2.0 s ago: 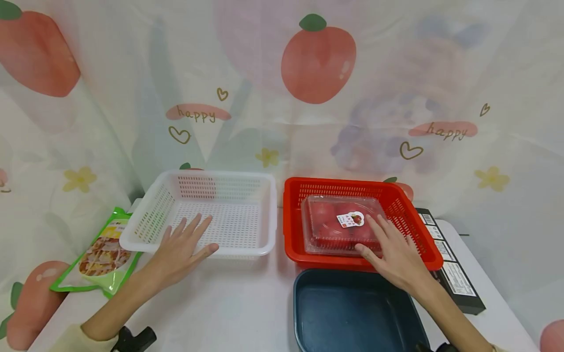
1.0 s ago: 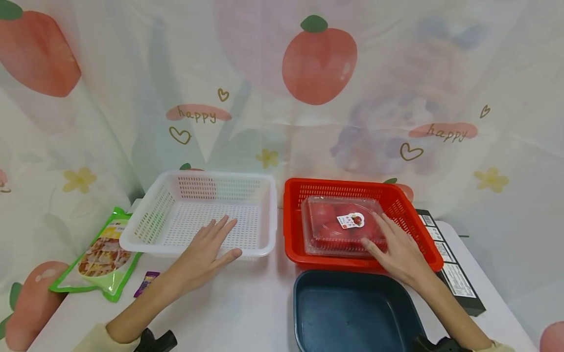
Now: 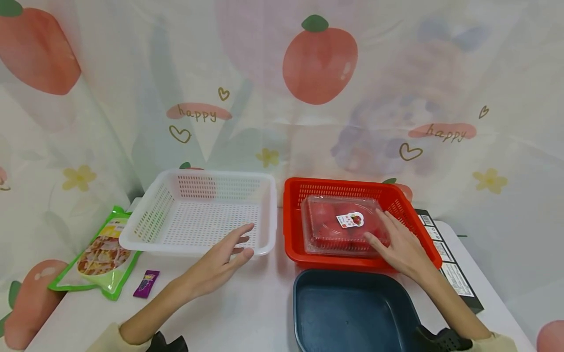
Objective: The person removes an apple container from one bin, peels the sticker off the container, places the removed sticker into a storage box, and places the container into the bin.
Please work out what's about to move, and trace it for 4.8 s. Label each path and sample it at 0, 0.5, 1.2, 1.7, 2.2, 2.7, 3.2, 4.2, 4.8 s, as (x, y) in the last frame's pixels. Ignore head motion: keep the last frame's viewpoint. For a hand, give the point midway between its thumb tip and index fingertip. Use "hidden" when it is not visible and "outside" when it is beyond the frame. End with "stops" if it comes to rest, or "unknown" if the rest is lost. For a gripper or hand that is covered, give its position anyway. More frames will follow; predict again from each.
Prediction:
left hand: (265, 237) (275, 242) (299, 249) (304, 241) (306, 233) stops
right hand: (381, 224) (384, 222) (388, 221) (392, 217) (386, 218) (383, 223) (384, 224) (386, 222) (389, 219)

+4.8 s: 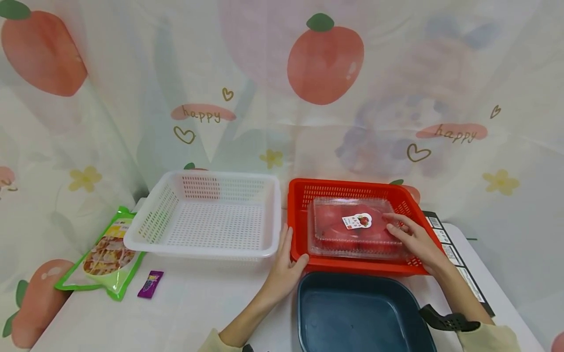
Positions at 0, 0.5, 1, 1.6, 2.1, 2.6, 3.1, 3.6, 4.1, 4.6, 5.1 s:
clear plastic container of apples: (356, 227) (358, 227) (359, 227) (360, 227) (361, 226) (363, 222) (364, 220) (365, 220) stops
white fruit label sticker: (358, 221) (360, 222) (361, 221) (361, 221) (362, 220) (366, 216) (367, 215) (368, 214) (369, 214) (373, 209) (373, 210)
right hand: (395, 221) (397, 221) (399, 220) (400, 218) (400, 218) (404, 216) (406, 214) (408, 213) (408, 213) (414, 209) (417, 211)

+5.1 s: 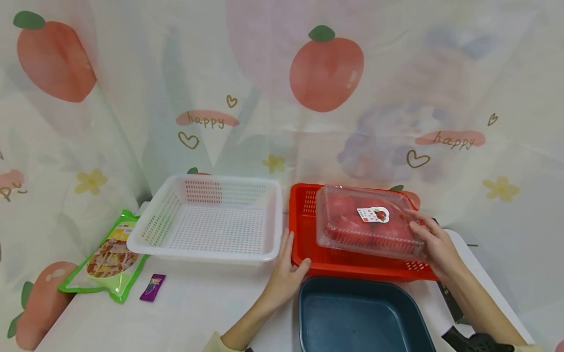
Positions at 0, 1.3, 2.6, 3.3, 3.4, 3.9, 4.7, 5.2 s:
clear plastic container of apples: (369, 221) (347, 237) (325, 249) (286, 269) (277, 273) (238, 294) (208, 308) (205, 315)
white fruit label sticker: (374, 214) (354, 230) (326, 241) (289, 261) (279, 264) (243, 288) (214, 308) (210, 316)
left hand: (312, 243) (300, 225) (292, 233) (254, 254) (245, 256) (205, 280) (179, 297) (177, 305)
right hand: (416, 215) (404, 227) (377, 241) (340, 267) (332, 274) (296, 297) (264, 318) (258, 324)

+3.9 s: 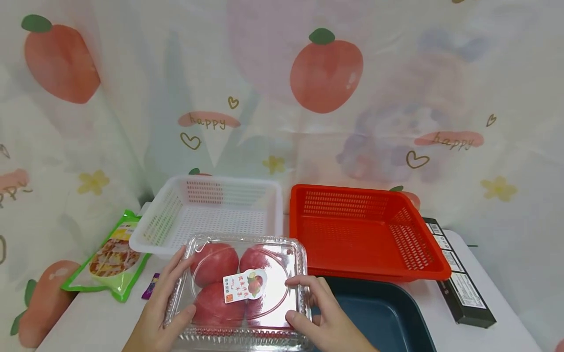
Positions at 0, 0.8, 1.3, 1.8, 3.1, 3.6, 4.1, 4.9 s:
clear plastic container of apples: (240, 291) (210, 306) (207, 313) (209, 311) stops
white fruit label sticker: (244, 286) (215, 306) (212, 315) stops
left hand: (207, 277) (181, 296) (178, 304) (182, 302) (187, 284) (193, 283) stops
right hand: (297, 295) (265, 316) (259, 322) (263, 321) (257, 322) (243, 302) (232, 303) (230, 306)

